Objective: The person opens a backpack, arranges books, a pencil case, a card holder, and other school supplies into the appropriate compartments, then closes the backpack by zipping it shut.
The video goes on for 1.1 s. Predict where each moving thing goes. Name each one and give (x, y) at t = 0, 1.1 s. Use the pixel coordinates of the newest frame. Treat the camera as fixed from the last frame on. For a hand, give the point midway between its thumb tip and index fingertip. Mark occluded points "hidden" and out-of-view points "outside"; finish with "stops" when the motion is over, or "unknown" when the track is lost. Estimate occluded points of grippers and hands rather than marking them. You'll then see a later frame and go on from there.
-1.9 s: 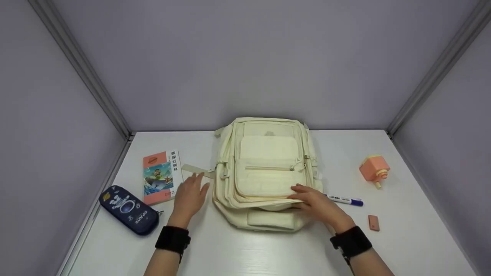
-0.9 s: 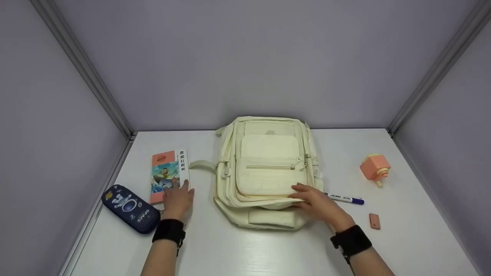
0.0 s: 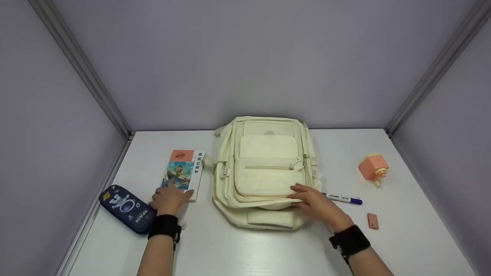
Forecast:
left hand: (182, 183) (168, 177)

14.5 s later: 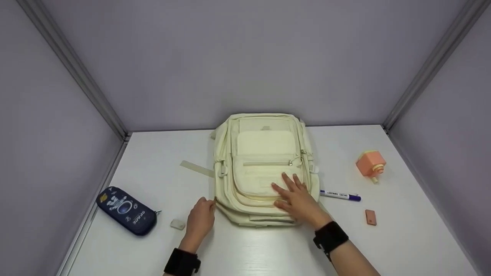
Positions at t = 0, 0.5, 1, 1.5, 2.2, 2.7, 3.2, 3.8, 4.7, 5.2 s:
left hand: (217, 204) (215, 205) (216, 203) (214, 197) (222, 208) (226, 211) (225, 213) (226, 210) (217, 187) (217, 187)

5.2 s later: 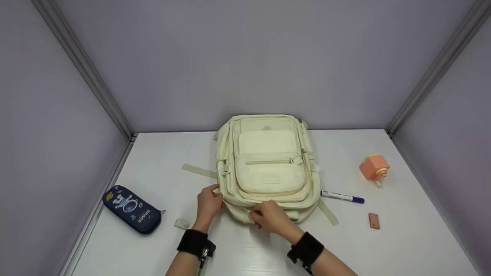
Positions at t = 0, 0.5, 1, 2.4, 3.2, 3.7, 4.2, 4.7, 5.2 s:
cream backpack: (267, 169) (267, 168) (267, 168) (266, 169) (264, 169) (259, 170) stops
left hand: (221, 188) (222, 188) (221, 188) (262, 200) (255, 192) (241, 190) (235, 192) (261, 203) (260, 207)
right hand: (253, 215) (264, 218) (273, 219) (285, 213) (298, 209) (309, 206) (308, 205) (305, 209) (310, 197)

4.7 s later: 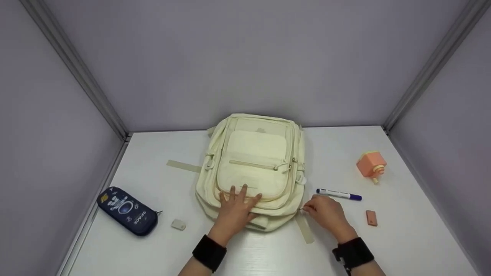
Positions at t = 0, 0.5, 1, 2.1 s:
right hand: (303, 208) (308, 195) (309, 182) (308, 172)

